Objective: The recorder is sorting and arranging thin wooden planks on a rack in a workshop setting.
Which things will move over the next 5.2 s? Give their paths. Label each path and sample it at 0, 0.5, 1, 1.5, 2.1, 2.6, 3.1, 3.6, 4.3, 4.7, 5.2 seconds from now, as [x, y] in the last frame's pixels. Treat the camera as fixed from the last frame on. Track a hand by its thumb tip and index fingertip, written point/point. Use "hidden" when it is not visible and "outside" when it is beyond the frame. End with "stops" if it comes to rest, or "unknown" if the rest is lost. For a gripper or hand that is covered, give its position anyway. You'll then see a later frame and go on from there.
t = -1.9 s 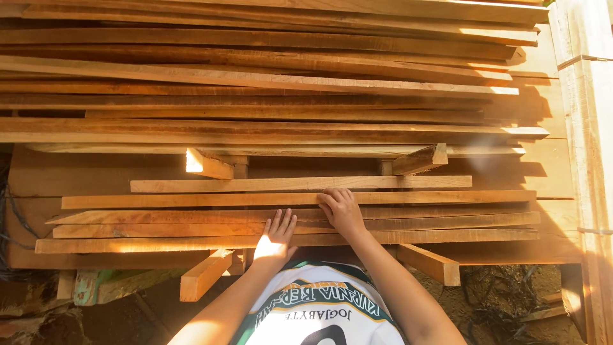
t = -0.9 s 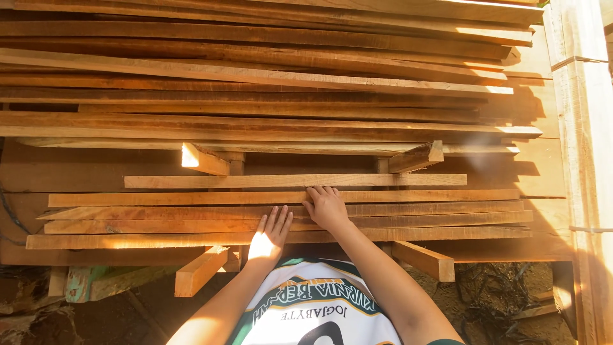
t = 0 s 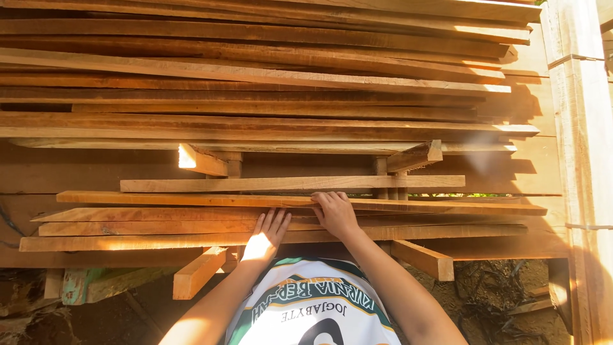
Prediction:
orange square-ended wooden plank: [299, 201] [301, 201] [301, 191] [297, 184] stops
brown plank with pointed tip: [281, 214] [281, 214] [281, 214] [281, 214] [283, 216] [280, 215] [279, 227] stops
reddish plank with bevelled end: [284, 225] [284, 225] [284, 225] [284, 225] [287, 227] [284, 223] [285, 239] stops
tan rough-sawn wooden plank: [276, 238] [276, 238] [277, 237] [274, 229] [290, 244] [291, 239] [273, 226] [281, 213] stops
left hand: [280, 231]/[291, 214] [280, 230]/[286, 222] [277, 242]/[286, 233] [278, 238]/[288, 226] [280, 251]/[288, 237] [278, 247]/[291, 234] [281, 230]/[290, 221] [284, 217]/[278, 204] [272, 238]/[289, 219] [270, 236]/[286, 215] [270, 232]/[285, 211]
right hand: [315, 209]/[314, 199] [317, 208]/[315, 197] [317, 199]/[313, 187] [316, 191]/[318, 186] [314, 222]/[311, 208] [292, 220]/[286, 210] [309, 222]/[321, 219] [316, 213]/[319, 204] [312, 217]/[322, 206] [305, 213]/[312, 198] [298, 218]/[315, 205]

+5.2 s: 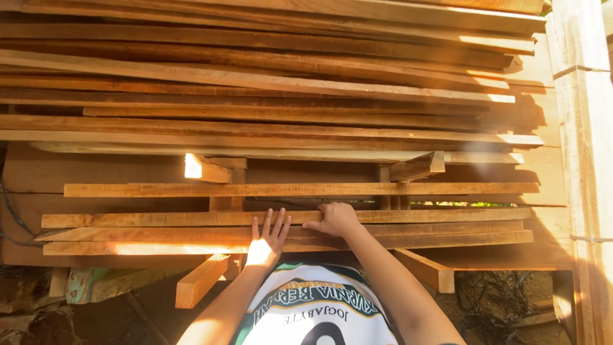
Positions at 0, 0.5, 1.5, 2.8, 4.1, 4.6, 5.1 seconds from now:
orange square-ended wooden plank: [302, 189] [302, 189] [302, 189] [302, 189] [307, 187] [313, 186] [300, 235]
brown plank with pointed tip: [283, 232] [283, 232] [287, 222] [288, 213] [288, 213] [287, 199] [288, 206]
reddish plank with bevelled end: [288, 244] [288, 244] [292, 235] [290, 233] [295, 218] [292, 212] [294, 219]
tan rough-sawn wooden plank: [286, 218] [288, 217] [291, 208] [292, 229] [300, 247] stops
left hand: [276, 238]/[291, 217] [291, 256]/[295, 211] [292, 244]/[296, 223] [294, 263]/[293, 262] [291, 234]/[291, 220] [290, 222]/[293, 209] [289, 250]/[284, 230]
right hand: [305, 225]/[322, 212] [310, 239]/[322, 209] [315, 222]/[324, 200] [331, 236]/[328, 223] [326, 201]/[330, 177] [331, 196]/[330, 180] [324, 244]/[324, 229]

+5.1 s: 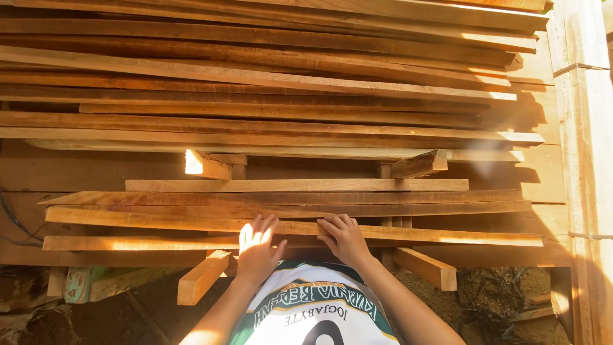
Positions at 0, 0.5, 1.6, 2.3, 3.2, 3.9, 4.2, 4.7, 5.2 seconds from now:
left hand: [285, 242]/[279, 222] [280, 238]/[274, 222] [285, 214]/[276, 194] [274, 218]/[277, 200] [289, 254]/[280, 199] [272, 247]/[279, 206] [270, 249]/[278, 206] [273, 250]/[277, 207] [269, 246]/[277, 207]
right hand: [320, 236]/[320, 221] [315, 236]/[316, 223] [322, 208]/[330, 192] [321, 214]/[331, 196] [313, 237]/[328, 196] [321, 250]/[324, 196] stops

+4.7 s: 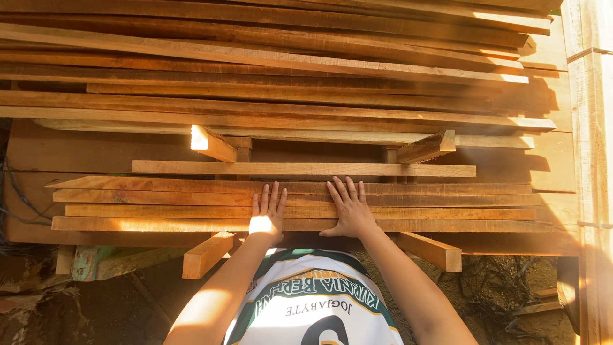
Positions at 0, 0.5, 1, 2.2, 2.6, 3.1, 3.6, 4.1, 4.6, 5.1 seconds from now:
long wooden plank: [281, 108] [281, 108] [281, 108] [281, 108] [281, 108] [281, 108] [300, 110] [339, 98] [339, 171] [306, 194]
left hand: [279, 234]/[283, 191] [274, 230]/[283, 191] [293, 235]/[286, 189] [296, 175]/[288, 159] [294, 173]/[289, 158] [291, 125]/[283, 108] [268, 119]/[263, 101] [294, 115]/[271, 88] [313, 185]/[286, 170] [299, 206]/[289, 190]
right hand: [324, 236]/[329, 183] [325, 237]/[329, 183] [322, 233]/[330, 183] [331, 174]/[344, 157] [331, 174]/[343, 158] [336, 124]/[348, 103] [342, 123]/[348, 105] [421, 117]/[437, 93] [375, 188]/[382, 158] [344, 207]/[347, 188]

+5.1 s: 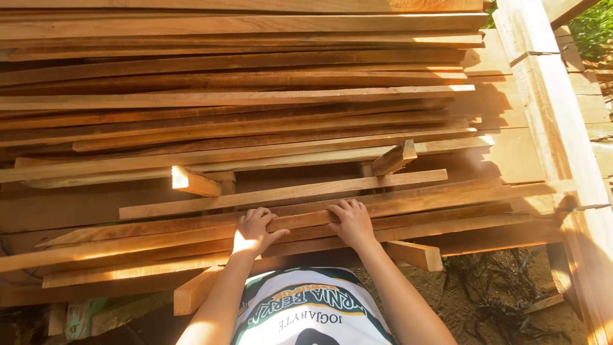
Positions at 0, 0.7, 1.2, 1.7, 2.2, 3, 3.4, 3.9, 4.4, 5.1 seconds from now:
long wooden plank: [292, 221] [294, 248] [294, 247] [300, 248] [289, 251] [279, 241] [277, 240] [290, 240] [291, 248] [287, 243]
left hand: [287, 233]/[276, 220] [281, 261]/[277, 243] [277, 262]/[278, 242] [282, 262]/[276, 246] [278, 265]/[280, 244] [279, 252]/[279, 231] [280, 250]/[277, 233] [281, 253]/[279, 230] [286, 252]/[279, 239] [286, 255]/[285, 237]
right hand: [329, 228]/[329, 210] [332, 253]/[331, 236] [332, 253]/[332, 238] [327, 257]/[332, 235] [324, 256]/[323, 239] [322, 247]/[322, 230] [320, 248]/[322, 230] [321, 250]/[327, 231] [323, 250]/[327, 236] [318, 251]/[314, 232]

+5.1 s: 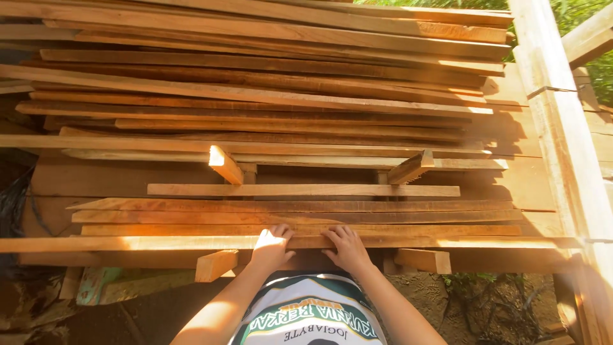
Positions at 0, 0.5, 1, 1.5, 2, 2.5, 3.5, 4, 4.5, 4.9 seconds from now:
short pale wooden plank: [304, 190] [304, 190] [304, 190] [304, 190] [304, 190] [304, 190] [317, 197] [305, 221] [305, 231] [309, 231]
left hand: [293, 255]/[293, 237] [289, 253]/[293, 234] [290, 252]/[292, 234] [304, 255]/[306, 239] [305, 255]/[305, 241] [303, 254]/[305, 240] [295, 216]/[287, 198] [291, 232]/[287, 215] [293, 246]/[288, 224] [291, 248]/[286, 226]
right hand: [325, 253]/[323, 235] [327, 250]/[323, 233] [326, 250]/[323, 234] [321, 223]/[328, 207] [315, 214]/[331, 203] [303, 220]/[316, 201] [333, 206]/[334, 192] [331, 231]/[333, 216] [322, 236]/[333, 224] [320, 238]/[331, 228]

